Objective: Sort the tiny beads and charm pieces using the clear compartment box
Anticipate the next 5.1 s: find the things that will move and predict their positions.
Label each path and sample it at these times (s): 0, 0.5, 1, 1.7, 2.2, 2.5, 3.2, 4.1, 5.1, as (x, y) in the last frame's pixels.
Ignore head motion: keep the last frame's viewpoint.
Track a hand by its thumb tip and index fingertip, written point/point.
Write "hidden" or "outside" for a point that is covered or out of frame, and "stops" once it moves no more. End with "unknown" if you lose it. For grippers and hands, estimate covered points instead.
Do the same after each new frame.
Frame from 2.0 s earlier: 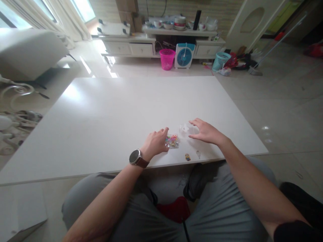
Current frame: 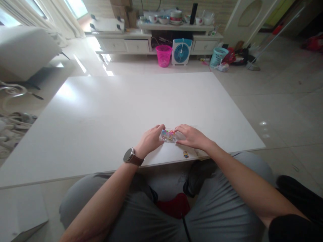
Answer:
left hand: (163, 140)/(166, 132) (164, 137)/(163, 138) (164, 136)/(163, 136) (152, 130)/(152, 131) (152, 131)/(150, 132) (162, 136)/(163, 138) (163, 137)/(164, 136) (150, 126)/(151, 126) (151, 131)/(150, 132)

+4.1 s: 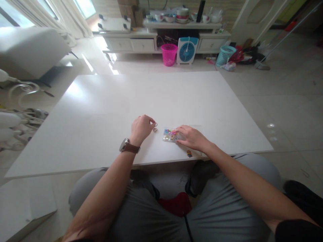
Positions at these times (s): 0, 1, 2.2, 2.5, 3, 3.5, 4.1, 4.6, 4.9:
tiny metal ring charm: (156, 124) (155, 129) (151, 129) (152, 130) (152, 130) (152, 128) stops
left hand: (154, 124)/(155, 124) (155, 129)/(154, 130) (152, 132)/(151, 133) (152, 132)/(150, 134) (153, 132)/(150, 134) (152, 130)/(152, 130) (152, 128)/(153, 127) (153, 130)/(155, 129) (153, 129)/(155, 129)

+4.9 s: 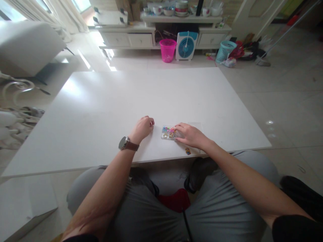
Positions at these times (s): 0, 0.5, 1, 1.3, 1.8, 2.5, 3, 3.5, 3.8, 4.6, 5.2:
left hand: (151, 126)/(154, 127) (162, 133)/(164, 135) (165, 134)/(166, 133) (164, 133)/(166, 134) (163, 134)/(165, 136) (164, 136)/(166, 138) (149, 123)/(150, 124) (148, 122)/(150, 122) (162, 135)/(163, 135) (160, 140)/(162, 141) (161, 142)/(163, 140)

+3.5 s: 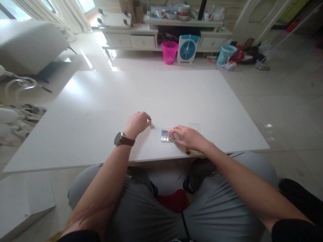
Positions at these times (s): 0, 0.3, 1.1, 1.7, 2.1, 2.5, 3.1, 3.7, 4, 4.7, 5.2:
left hand: (149, 122)/(151, 122) (162, 135)/(163, 135) (160, 140)/(162, 141) (162, 141)/(163, 139) (161, 140)/(164, 138) (160, 141)/(165, 138) (160, 140)/(161, 140) (161, 141)/(161, 142) (161, 138)/(159, 140) (153, 123)/(150, 124) (164, 134)/(163, 134)

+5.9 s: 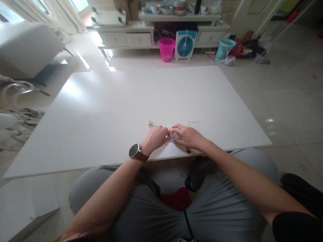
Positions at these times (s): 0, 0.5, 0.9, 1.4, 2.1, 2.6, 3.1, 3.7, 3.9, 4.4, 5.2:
small gold ring charm: hidden hidden (169, 131) (171, 130) (172, 130) (172, 130) (172, 130) (167, 127) (147, 124) (145, 128) (145, 126)
left hand: (170, 137)/(169, 137) (169, 135)/(168, 137) (171, 131)/(169, 134) (173, 131)/(172, 134) (173, 130)/(171, 132) (173, 131)/(171, 134) (175, 132)/(172, 134) (167, 128)/(166, 130) (148, 124)/(145, 128) (146, 129)/(144, 130) (164, 136)/(164, 128)
right hand: (174, 140)/(169, 133) (174, 140)/(169, 133) (171, 140)/(170, 131) (171, 132)/(171, 132) (174, 131)/(172, 133) (171, 133)/(171, 133) (174, 132)/(172, 134) (174, 132)/(172, 130) (175, 132)/(173, 131) (175, 132)/(173, 134) (174, 135)/(172, 134)

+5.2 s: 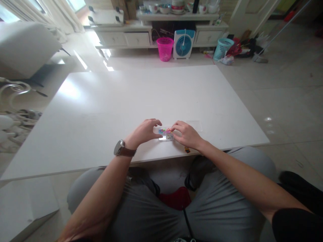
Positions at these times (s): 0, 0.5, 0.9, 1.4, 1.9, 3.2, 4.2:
left hand: (163, 135)/(162, 128) (161, 139)/(163, 129) (161, 139)/(163, 129) (161, 139)/(163, 129) (161, 139)/(162, 129) (166, 136)/(166, 137) (165, 132)/(164, 134)

